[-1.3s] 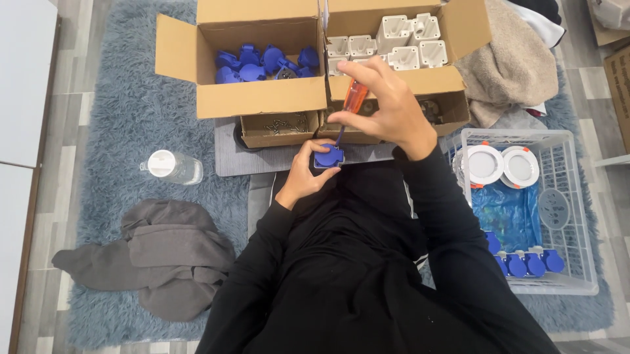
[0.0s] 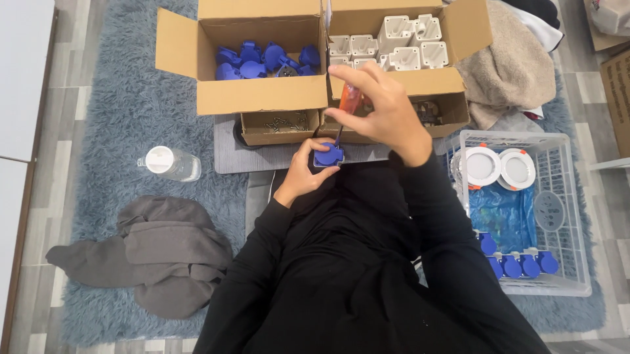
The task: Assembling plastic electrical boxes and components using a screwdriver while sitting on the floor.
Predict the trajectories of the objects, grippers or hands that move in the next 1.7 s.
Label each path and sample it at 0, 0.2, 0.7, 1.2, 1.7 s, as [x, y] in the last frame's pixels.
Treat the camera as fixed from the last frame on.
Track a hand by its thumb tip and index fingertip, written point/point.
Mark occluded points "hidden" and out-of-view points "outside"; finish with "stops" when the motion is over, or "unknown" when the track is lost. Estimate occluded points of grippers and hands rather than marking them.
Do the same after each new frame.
right hand: [330, 111]/[332, 70] [326, 108]/[335, 66] [326, 113]/[328, 70] [347, 121]/[326, 74] [327, 111]/[322, 71]

